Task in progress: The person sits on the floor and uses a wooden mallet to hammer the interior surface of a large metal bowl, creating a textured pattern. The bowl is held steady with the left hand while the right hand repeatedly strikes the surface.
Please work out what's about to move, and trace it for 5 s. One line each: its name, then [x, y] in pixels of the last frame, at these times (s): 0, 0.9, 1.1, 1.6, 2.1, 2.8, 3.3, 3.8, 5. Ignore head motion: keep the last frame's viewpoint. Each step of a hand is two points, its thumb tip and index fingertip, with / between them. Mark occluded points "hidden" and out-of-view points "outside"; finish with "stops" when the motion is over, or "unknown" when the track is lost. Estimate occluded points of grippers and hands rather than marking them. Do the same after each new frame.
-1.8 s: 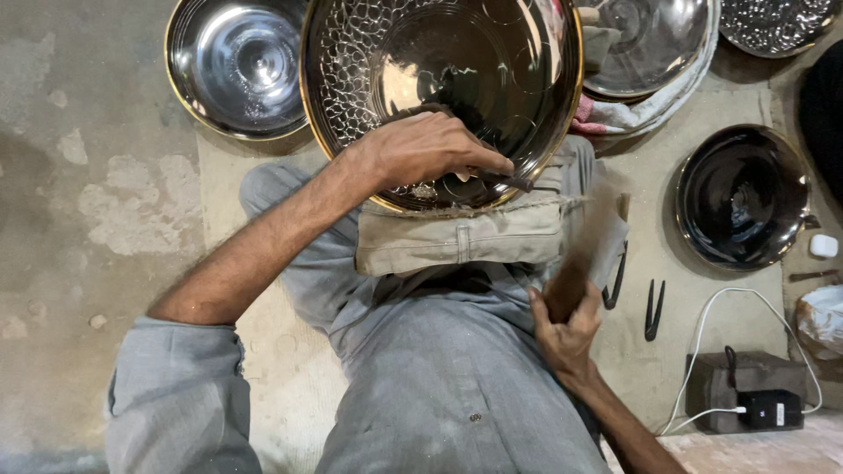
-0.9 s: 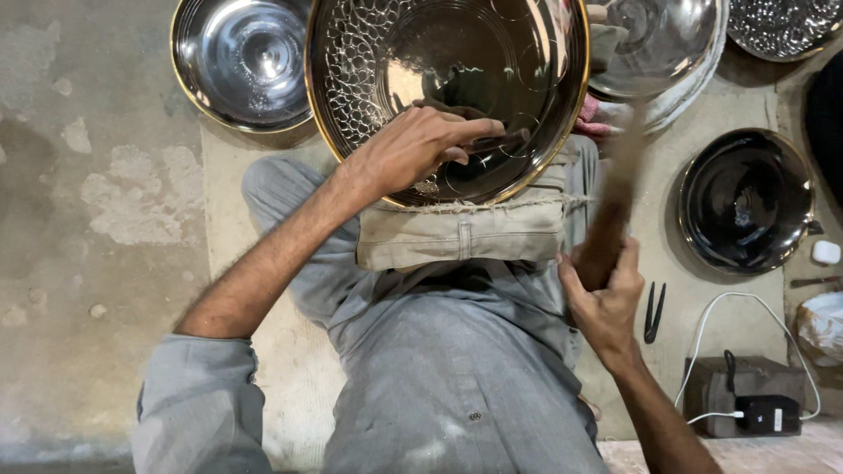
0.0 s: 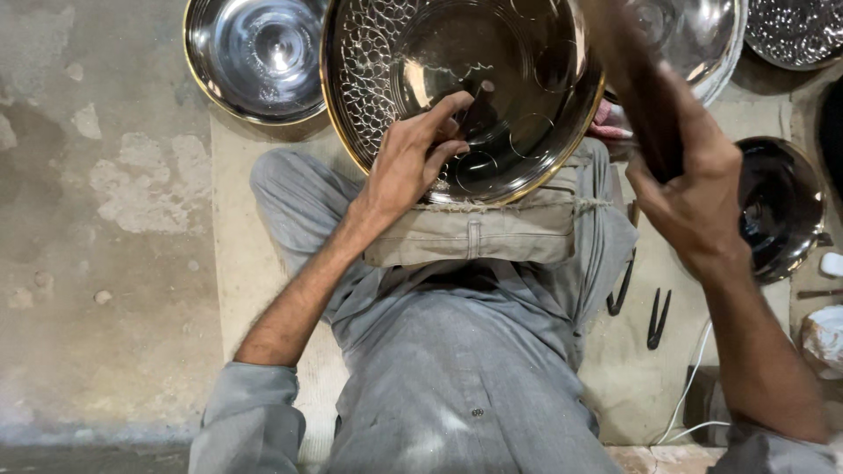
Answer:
wooden mallet: [639, 92] [575, 73] [572, 80] [611, 93] [629, 139] [621, 147] [606, 170] [609, 231] [583, 173]
small dark metal punch: [473, 109] [430, 111] [426, 115] [482, 109] [496, 128] [502, 129] [505, 135] [511, 155] [498, 143]
left hand: [464, 146]/[468, 95] [452, 144]/[434, 100] [451, 146]/[426, 101] [481, 145]/[489, 93] [479, 157]/[502, 106] [480, 158]/[504, 110] [479, 163]/[509, 115] [477, 169]/[517, 140] [471, 166]/[498, 122]
right hand: [642, 149]/[676, 64] [614, 109]/[583, 46] [589, 130]/[556, 50] [628, 167]/[657, 84] [608, 212]/[646, 162] [621, 212]/[653, 166] [573, 241]/[626, 198] [565, 264]/[605, 242] [582, 241]/[611, 202]

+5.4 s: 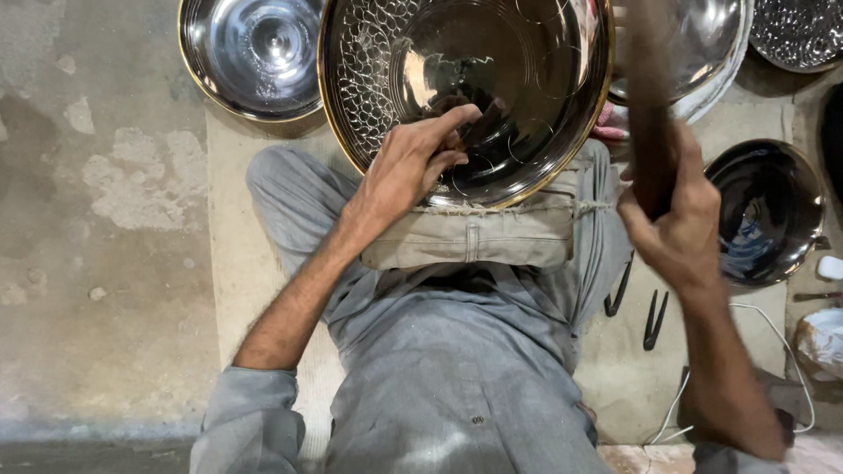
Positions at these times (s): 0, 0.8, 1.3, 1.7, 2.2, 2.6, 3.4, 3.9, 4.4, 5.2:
wooden mallet: [651, 112] [616, 88] [628, 96] [633, 99] [616, 91] [570, 94] [588, 103] [607, 112] [590, 112] [604, 109]
small dark metal punch: [482, 125] [445, 105] [476, 127] [475, 128] [469, 122] [451, 122] [460, 122] [486, 129] stops
left hand: [465, 159]/[477, 108] [451, 136]/[442, 82] [465, 167]/[476, 109] [461, 160]/[470, 110] [460, 159]/[464, 106] [456, 155]/[448, 103] [473, 157]/[470, 99] [469, 161]/[486, 111] stops
right hand: [620, 190]/[664, 112] [616, 154]/[648, 77] [611, 155]/[659, 78] [640, 165]/[670, 94] [624, 157]/[654, 80] [628, 134]/[609, 75] [640, 157]/[628, 85] [637, 170]/[654, 110] [638, 170]/[638, 106] [629, 172]/[650, 103]

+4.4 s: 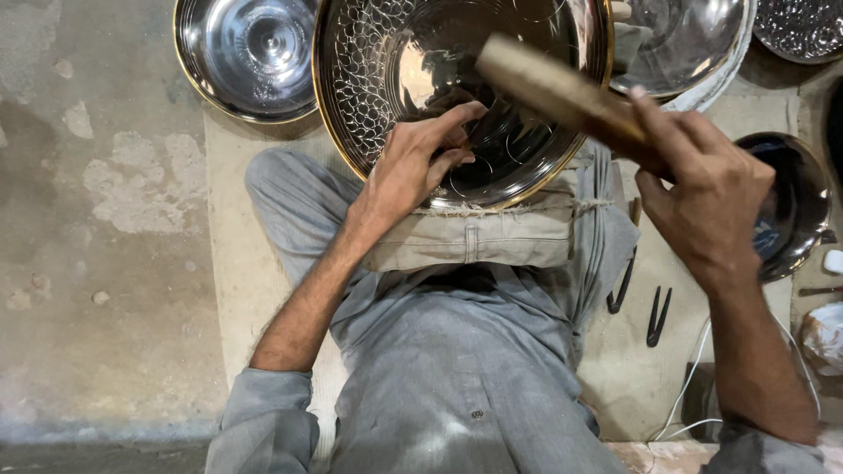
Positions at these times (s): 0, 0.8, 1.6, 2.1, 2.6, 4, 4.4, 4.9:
wooden mallet: [590, 108] [604, 105] [632, 197] [577, 227] [584, 165] [586, 44] [580, 104] [587, 137]
small dark metal punch: [485, 128] [488, 124] [508, 156] [505, 178] [491, 145] [421, 123] [436, 126] [476, 120]
left hand: [470, 156]/[483, 105] [470, 159]/[485, 107] [474, 174]/[514, 140] [469, 181]/[514, 160] [463, 170]/[492, 125] [443, 157]/[416, 117] [447, 153]/[431, 105] [469, 163]/[472, 104]
right hand: [640, 165]/[639, 101] [630, 168]/[652, 98] [601, 240]/[628, 198] [588, 271]/[604, 225] [619, 221]/[627, 162] [597, 100]/[578, 21] [622, 134]/[583, 72] [640, 186]/[608, 121]

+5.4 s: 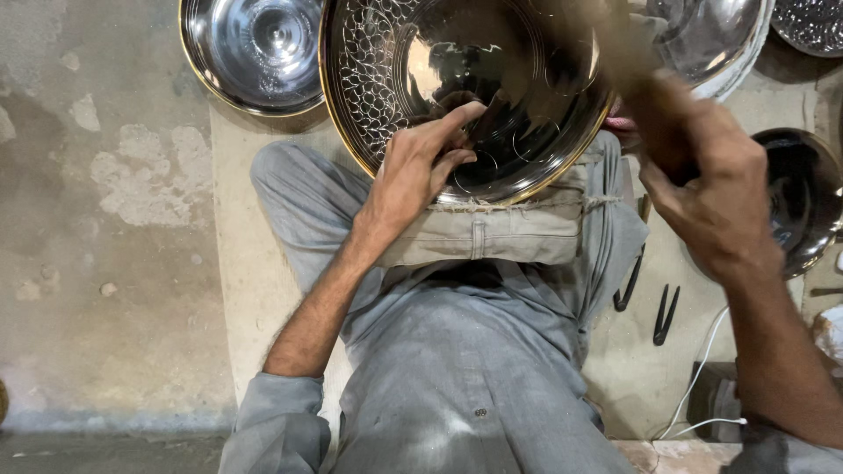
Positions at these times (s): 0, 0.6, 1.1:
wooden mallet: [639, 92] [596, 111] [589, 125]
right hand: [648, 162]/[667, 81] [647, 170]/[636, 103] [637, 184]/[635, 117]

